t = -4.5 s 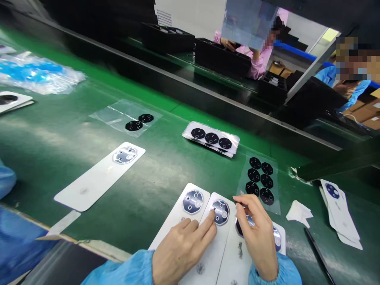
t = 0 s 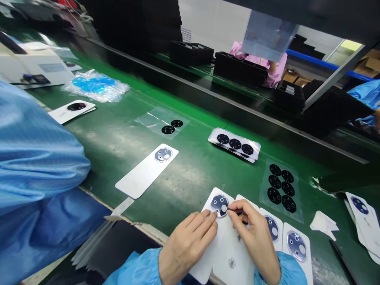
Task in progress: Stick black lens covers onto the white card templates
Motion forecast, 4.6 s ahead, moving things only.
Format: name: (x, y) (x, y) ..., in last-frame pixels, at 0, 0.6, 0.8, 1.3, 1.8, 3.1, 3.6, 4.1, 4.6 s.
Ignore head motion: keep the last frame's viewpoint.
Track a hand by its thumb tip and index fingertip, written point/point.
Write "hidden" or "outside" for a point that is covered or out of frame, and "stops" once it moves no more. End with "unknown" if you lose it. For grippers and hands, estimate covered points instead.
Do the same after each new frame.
left hand: (212, 230)/(217, 225) (211, 230)/(216, 226) (212, 229)/(216, 225) (211, 229)/(216, 226) (211, 228)/(216, 225) (207, 217)/(211, 217) (208, 217)/(212, 216) (209, 218)/(212, 215) (208, 216)/(211, 218)
right hand: (231, 211)/(228, 214) (227, 210)/(223, 214) (227, 209)/(220, 211) (228, 204)/(222, 207) (229, 208)/(220, 214) (226, 201)/(221, 204) (223, 197)/(219, 202) (224, 199)/(218, 206) (254, 182)/(250, 188)

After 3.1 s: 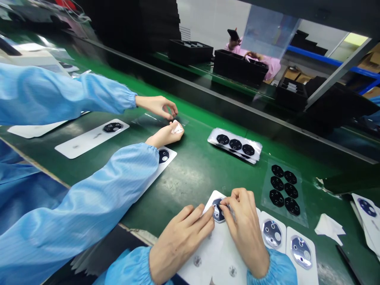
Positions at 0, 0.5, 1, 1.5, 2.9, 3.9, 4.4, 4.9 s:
left hand: (207, 223)/(211, 222) (207, 223)/(212, 221) (208, 224)/(212, 220) (207, 221)/(211, 224) (214, 227)/(218, 189) (212, 206)/(221, 214) (218, 201)/(225, 208) (222, 195)/(230, 201)
right hand: (226, 205)/(221, 208) (223, 201)/(219, 206) (224, 203)/(218, 210) (256, 185)/(251, 191) (241, 217)/(232, 201) (234, 237)/(222, 239) (234, 240)/(221, 239) (234, 244)/(221, 240)

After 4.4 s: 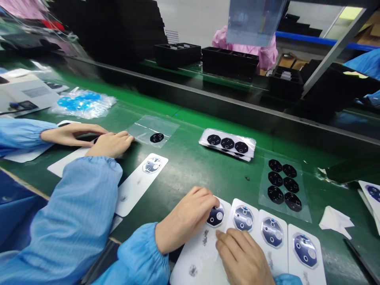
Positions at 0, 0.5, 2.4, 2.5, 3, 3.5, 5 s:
left hand: (210, 206)/(219, 212) (216, 198)/(225, 204) (233, 232)/(246, 239) (236, 225)/(248, 228) (236, 223)/(248, 225) (245, 202)/(252, 208) (244, 214)/(253, 209)

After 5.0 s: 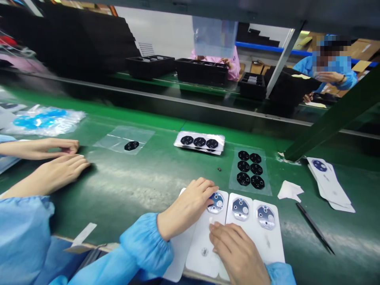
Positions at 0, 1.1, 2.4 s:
blue protective film: (216, 202) (215, 204) (245, 253)
left hand: (212, 199)/(220, 193) (214, 196)/(222, 200) (233, 231)/(245, 231)
right hand: (217, 243)/(209, 238) (217, 244)/(209, 238) (247, 253)/(237, 247)

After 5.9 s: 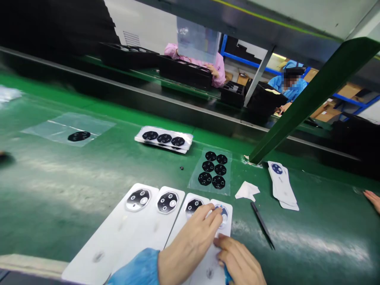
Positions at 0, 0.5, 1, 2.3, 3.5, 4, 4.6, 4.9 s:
white phone back panel: (221, 233) (221, 233) (221, 233) (221, 233) (221, 233) (221, 233) (215, 259) (213, 269)
blue protective film: (222, 215) (222, 215) (221, 217) (221, 218) (205, 258) hidden hidden hidden
blue protective film: (227, 275) (223, 270) (224, 275) (224, 273) (249, 284) hidden hidden hidden
left hand: (203, 227)/(225, 222) (209, 221)/(224, 224) (219, 202)/(227, 207) (219, 203)/(227, 209) (190, 264)/(201, 277) outside/(223, 280) outside outside
right hand: (229, 255)/(218, 260) (223, 254)/(213, 257) (226, 258)/(214, 259) (227, 259)/(213, 256) (236, 272)/(224, 264) unknown

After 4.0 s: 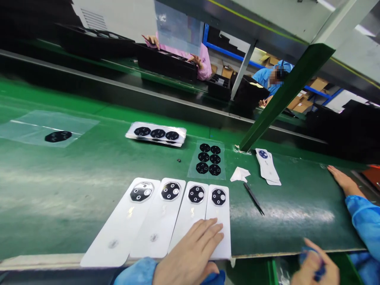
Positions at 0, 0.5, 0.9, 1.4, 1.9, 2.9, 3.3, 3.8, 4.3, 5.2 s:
white phone back panel: (219, 220) (218, 227) (218, 234) (162, 227) (137, 210) (140, 201) (140, 201) (140, 201) (140, 201) (145, 203)
left hand: (219, 265)/(227, 239) (216, 266)/(223, 244) (209, 278)/(218, 253) (144, 214)/(156, 188) (121, 192)/(134, 175) (125, 181)/(137, 169) (125, 180)/(138, 169) (126, 181)/(137, 170) (123, 179)/(137, 169) (126, 174)/(140, 170)

